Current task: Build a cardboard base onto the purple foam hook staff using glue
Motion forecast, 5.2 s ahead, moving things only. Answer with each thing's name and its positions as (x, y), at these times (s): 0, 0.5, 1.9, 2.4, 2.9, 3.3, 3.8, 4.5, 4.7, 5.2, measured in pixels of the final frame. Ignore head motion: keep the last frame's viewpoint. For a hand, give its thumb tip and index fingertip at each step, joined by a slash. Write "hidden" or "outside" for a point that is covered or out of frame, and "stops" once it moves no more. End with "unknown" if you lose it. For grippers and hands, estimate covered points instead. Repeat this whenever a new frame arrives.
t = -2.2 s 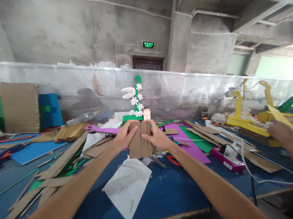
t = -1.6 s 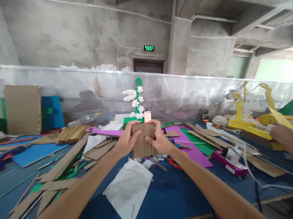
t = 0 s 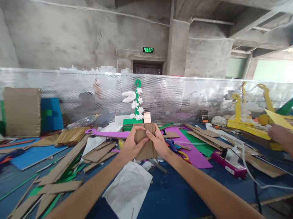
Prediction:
creased brown cardboard panel: (146, 142) (145, 143) (127, 132) (128, 133) (130, 133) (124, 128) (125, 129) (124, 130) (124, 130) (122, 130)
grey utility knife: (159, 166) (159, 166) (159, 166) (161, 166) (160, 156) (154, 134) (141, 140) (151, 131) (151, 136) (142, 138)
left hand: (147, 138)/(144, 131) (147, 138)/(144, 131) (129, 128)/(125, 122) (130, 128)/(126, 122) (131, 128)/(127, 121) (125, 123)/(119, 118) (125, 124)/(120, 120) (124, 124)/(120, 120) stops
right hand: (147, 131)/(148, 126) (147, 132)/(147, 126) (162, 150)/(163, 149) (157, 163)/(162, 160) (164, 167)/(158, 164) (153, 142)/(151, 136) (140, 146)/(138, 139) (148, 131)/(145, 130) (152, 137)/(146, 135) (146, 147)/(140, 148)

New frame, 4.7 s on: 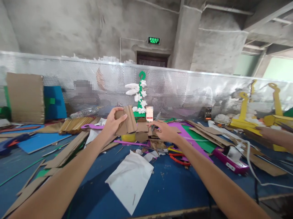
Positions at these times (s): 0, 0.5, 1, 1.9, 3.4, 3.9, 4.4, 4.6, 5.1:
creased brown cardboard panel: (126, 121) (124, 121) (124, 122) (140, 134) (140, 135) (140, 133) (146, 132) (145, 133) (146, 139)
grey utility knife: (154, 128) (145, 130) (148, 129) (162, 117) (160, 121) (165, 120) (163, 121) (163, 121) (160, 124)
short brown cardboard strip: hidden hidden hidden hidden hidden hidden (125, 127) (107, 144) (106, 153)
left hand: (127, 116)/(123, 111) (125, 116)/(121, 112) (125, 117)/(122, 113) (143, 130)/(143, 124) (144, 131)/(144, 125) (144, 129)/(143, 123) (131, 122)/(131, 114) (118, 135)/(120, 129) (114, 143)/(113, 138)
right hand: (154, 130)/(148, 128) (148, 139)/(142, 140) (149, 135)/(144, 136) (155, 118)/(152, 117) (153, 121)/(152, 120) (159, 115)/(155, 112) (154, 122)/(158, 118) (154, 122)/(158, 120) (151, 127)/(156, 125)

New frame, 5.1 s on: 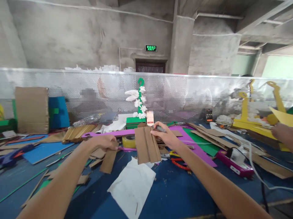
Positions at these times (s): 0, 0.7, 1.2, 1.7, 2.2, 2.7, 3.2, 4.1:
creased brown cardboard panel: (148, 145) (145, 131) (132, 146) (130, 149) (131, 150) (140, 131) (171, 114) (168, 129)
grey utility knife: (160, 129) (159, 130) (157, 133) (158, 131) (165, 126) (156, 134) hidden hidden
short brown cardboard strip: hidden hidden (129, 131) (105, 158) (105, 160) (105, 160) (105, 160) hidden
left hand: (116, 149)/(116, 145) (147, 140)/(141, 134) (131, 130)/(129, 130) (111, 149)/(106, 145) (129, 144)/(126, 139) (135, 127)/(132, 129) unknown
right hand: (151, 132)/(156, 130) (149, 130)/(157, 128) (149, 134)/(153, 132) (152, 129)/(150, 129) (159, 123)/(157, 125) (147, 136)/(145, 132) (171, 117)/(171, 114) (169, 129)/(169, 126)

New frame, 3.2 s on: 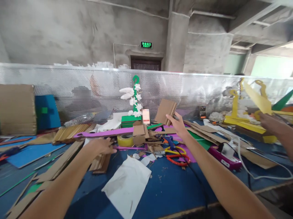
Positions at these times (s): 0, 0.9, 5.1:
creased brown cardboard panel: (166, 112) (163, 126) (170, 113)
right hand: (166, 115)/(166, 112) (164, 127)/(164, 124) (172, 116)/(175, 113)

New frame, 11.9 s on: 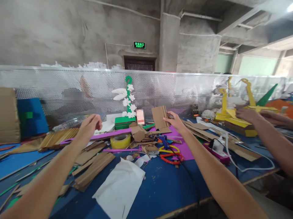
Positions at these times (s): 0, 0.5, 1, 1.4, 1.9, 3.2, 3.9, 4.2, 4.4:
creased brown cardboard panel: (161, 117) (164, 114) (161, 117) (161, 118) (160, 117) (168, 149) stops
grey utility knife: hidden hidden hidden hidden hidden (160, 125) (154, 115) (153, 118) (153, 119)
purple foam hook staff: (101, 136) (101, 136) (97, 138) (101, 136) (99, 130) (90, 129) stops
left hand: (102, 116)/(99, 123) (68, 106)/(63, 117) (102, 135)/(91, 146) (111, 137)/(112, 131) (106, 129)/(109, 125) (96, 130)/(101, 124) (96, 128)/(101, 121) stops
right hand: (163, 118)/(165, 115) (166, 115)/(168, 112) (163, 118)/(165, 114) (163, 119)/(165, 115) (163, 118)/(164, 115) (160, 129)/(157, 128) (156, 120)/(152, 118) (156, 122)/(152, 121) (153, 124)/(151, 123)

